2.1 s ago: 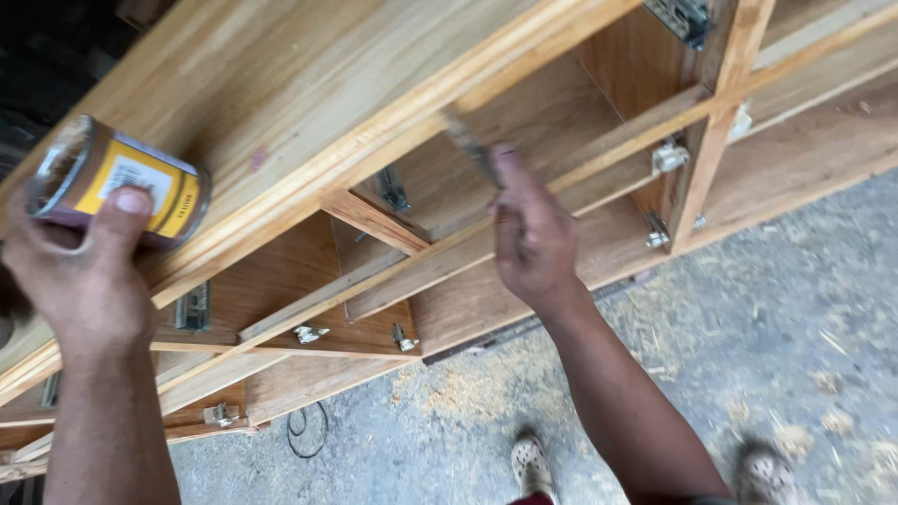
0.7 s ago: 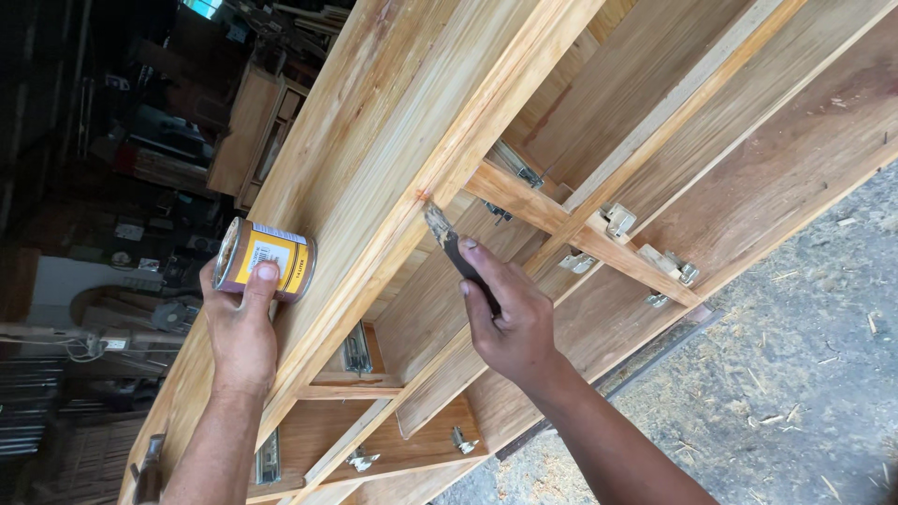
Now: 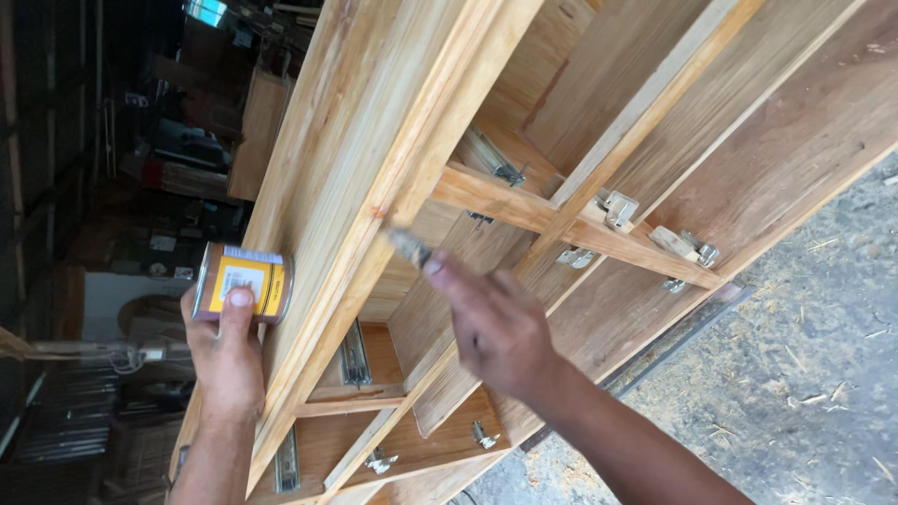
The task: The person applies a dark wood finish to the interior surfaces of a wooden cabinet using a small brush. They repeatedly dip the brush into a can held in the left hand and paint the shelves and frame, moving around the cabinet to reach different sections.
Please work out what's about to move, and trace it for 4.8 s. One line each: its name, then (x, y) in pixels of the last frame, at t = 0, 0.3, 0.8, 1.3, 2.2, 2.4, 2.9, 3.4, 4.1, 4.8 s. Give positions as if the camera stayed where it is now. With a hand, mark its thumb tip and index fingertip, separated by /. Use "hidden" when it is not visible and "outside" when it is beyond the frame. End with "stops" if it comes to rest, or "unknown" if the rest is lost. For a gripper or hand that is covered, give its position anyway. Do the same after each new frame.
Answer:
small can with yellow label: (244, 283) (245, 281) (248, 284) (274, 199) (300, 133) (294, 132) (299, 132) (301, 129) (294, 128) (291, 141)
narrow metal applicator blade: (424, 258) (429, 250) (466, 228) (590, 122) outside outside outside outside outside outside
left hand: (241, 292)/(215, 272) (238, 292)/(217, 272) (245, 286)/(222, 271) (274, 198)/(245, 192) (300, 131)/(264, 127) (295, 127)/(263, 126) (300, 129)/(266, 126) (304, 128)/(271, 124) (290, 136)/(262, 124) (292, 132)/(260, 128)
right hand: (461, 289)/(436, 259) (471, 295)/(452, 263) (489, 268)/(459, 244) (630, 180)/(620, 128) outside outside outside outside outside outside

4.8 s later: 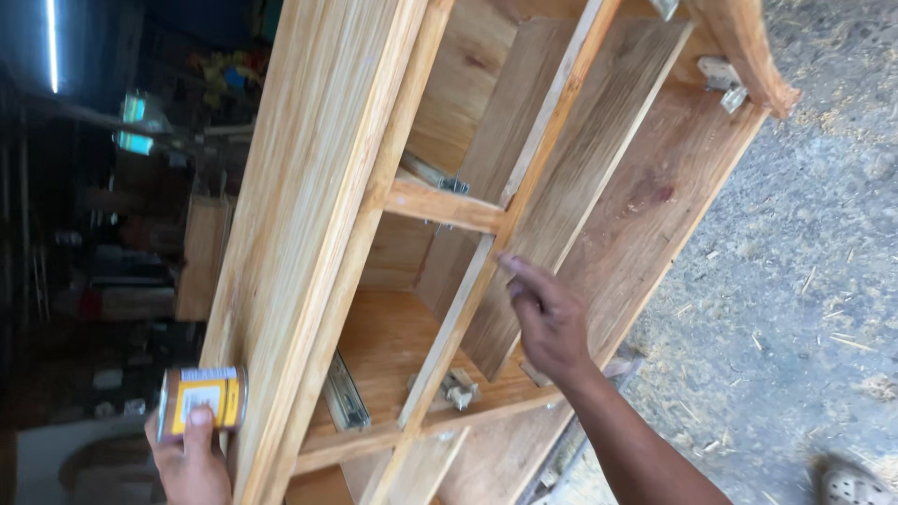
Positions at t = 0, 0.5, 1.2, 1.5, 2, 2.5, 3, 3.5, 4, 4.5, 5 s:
small can with yellow label: (202, 403) (201, 402) (201, 403) (203, 404) (201, 402) (220, 396) (228, 396) outside outside outside outside
narrow metal applicator blade: (501, 260) (480, 245) (480, 253) (492, 247) (482, 248) (505, 285) (688, 478) outside outside outside outside
left hand: (200, 406)/(176, 393) (200, 405)/(174, 399) (201, 406)/(171, 402) (202, 402)/(172, 400) (203, 410)/(178, 410) (222, 403)/(195, 391) (218, 395)/(196, 385) outside outside outside unknown
right hand: (510, 290)/(499, 263) (493, 282)/(490, 255) (503, 282)/(499, 256) (507, 273)/(497, 247) (508, 275)/(501, 252) (535, 308)/(518, 288) (725, 504)/(706, 474) outside outside outside outside

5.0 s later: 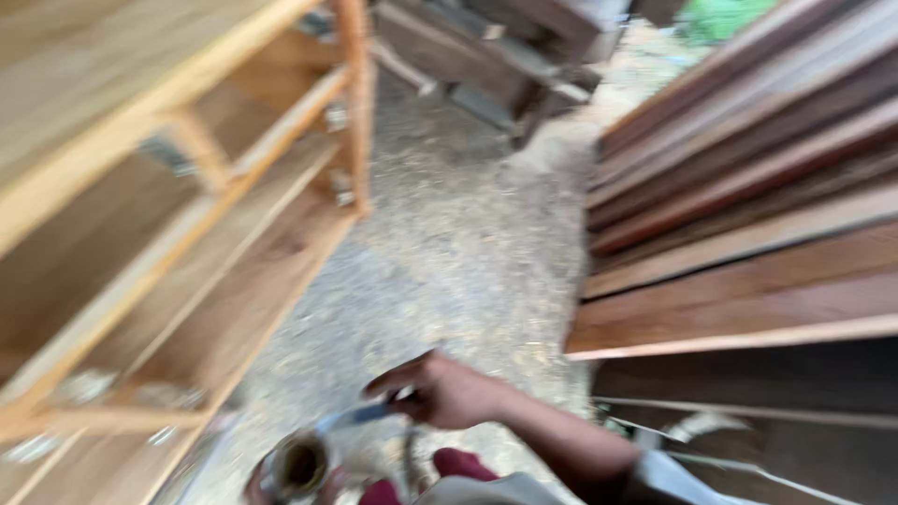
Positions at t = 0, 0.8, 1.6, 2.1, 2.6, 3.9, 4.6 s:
small can with yellow label: outside (215, 461) (208, 467) outside outside outside outside
narrow metal applicator blade: (358, 415) (278, 407) (237, 332) (128, 319) (141, 312) (145, 325) (128, 326)
right hand: (402, 408)/(373, 397) (303, 380)/(273, 383) (265, 310)/(236, 315) (170, 291)/(140, 306) (183, 283)/(158, 306) (190, 285)/(153, 309) (180, 290)/(139, 318)

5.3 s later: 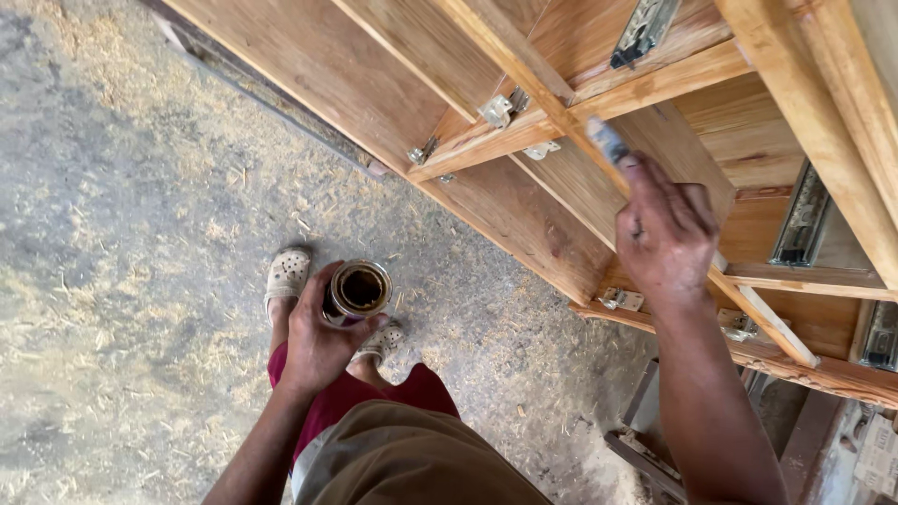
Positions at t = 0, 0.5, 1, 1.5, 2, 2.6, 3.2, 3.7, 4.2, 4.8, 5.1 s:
small can with yellow label: (358, 292) (355, 292) (357, 290) (358, 303) (345, 299) (348, 309) (349, 300) (352, 263) (341, 320) (33, 412) outside
narrow metal applicator blade: (610, 144) (624, 144) (623, 150) (583, 150) (594, 150) (582, 166) (581, 155) (496, 333) (459, 398) (321, 394) (27, 358)
left hand: (383, 319)/(341, 262) (382, 321)/(338, 263) (388, 325)/(345, 266) (387, 334)/(343, 273) (376, 335)/(329, 273) (379, 332)/(331, 274) (380, 332)/(333, 271) (370, 305)/(347, 224) (354, 370)/(347, 282) (68, 475)/(33, 360) outside
right hand: (641, 196)/(633, 168) (649, 183)/(647, 162) (646, 194)/(639, 169) (622, 192)/(607, 167) (630, 199)/(611, 173) (626, 203)/(605, 174) (616, 199)/(599, 175) (518, 365)/(512, 339) (472, 430)/(474, 405) (342, 420)/(343, 390) (88, 378)/(63, 343)

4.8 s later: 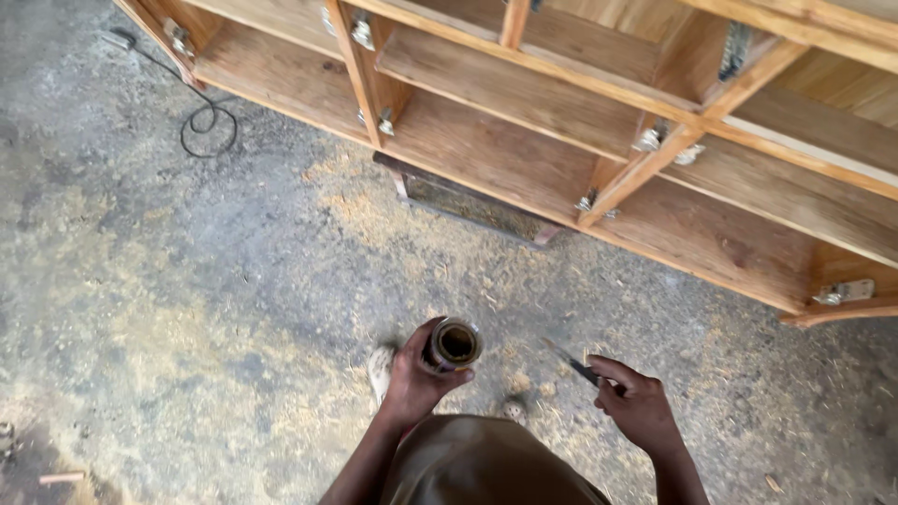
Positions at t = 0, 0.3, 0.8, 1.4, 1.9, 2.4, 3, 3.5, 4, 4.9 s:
small can with yellow label: (452, 345) (325, 328) (288, 274) (290, 199) (189, 131) (154, 100) (159, 103) (185, 185) (192, 221) (209, 212)
narrow metal applicator blade: (577, 366) (429, 334) (424, 290) (434, 205) (284, 146) (158, 90) (208, 87) outside outside outside
left hand: (473, 378)/(445, 321) (347, 354)/(323, 306) (304, 294)/(284, 251) (306, 219)/(285, 180) (200, 154)/(187, 106) (167, 125)/(148, 67) (166, 127)/(159, 78) (197, 203)/(178, 165) (209, 239)/(185, 199) (223, 230)/(203, 189)
right hand: (599, 383)/(592, 363) (457, 342)/(444, 324) (438, 297)/(431, 279) (445, 214)/(440, 198) (302, 155)/(296, 136) (178, 88)/(170, 72) (229, 96)/(215, 68) outside outside outside

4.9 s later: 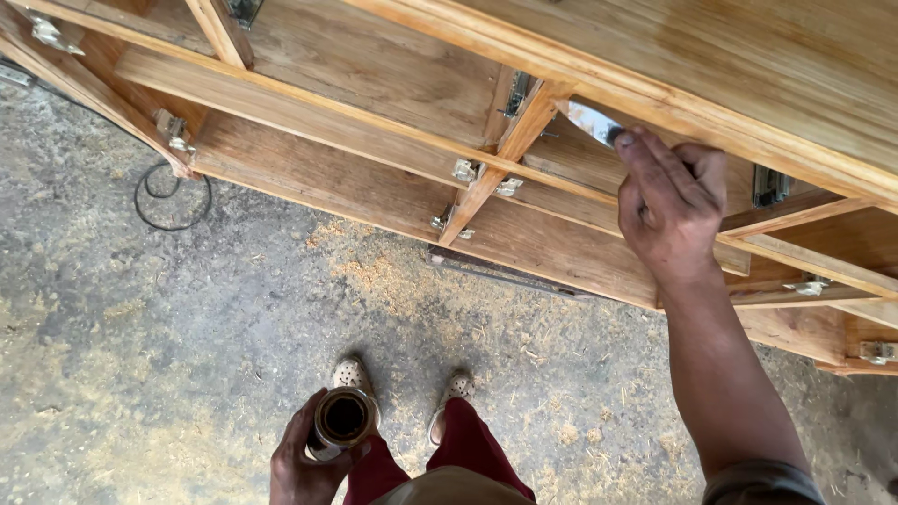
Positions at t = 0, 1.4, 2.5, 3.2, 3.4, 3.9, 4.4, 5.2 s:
small can with yellow label: (341, 419) (352, 413) (308, 387) (242, 347) (237, 315) (181, 267) (93, 295) (116, 294)
narrow metal applicator blade: (596, 125) (550, 172) (480, 314) (260, 326) (308, 294) (297, 175) (283, 18) (268, 0)
left hand: (364, 441)/(322, 387) (380, 436)/(339, 383) (339, 412)/(293, 357) (273, 365)/(211, 308) (270, 339)/(216, 281) (213, 295)/(169, 236) (123, 322)/(84, 262) (141, 321)/(105, 262)
right hand: (643, 156)/(629, 138) (592, 195)/(566, 185) (498, 315)/(480, 296) (327, 327)/(268, 311) (336, 287)/(308, 272) (334, 184)/(294, 157) (327, 66)/(291, 19) (322, 44)/(279, 10)

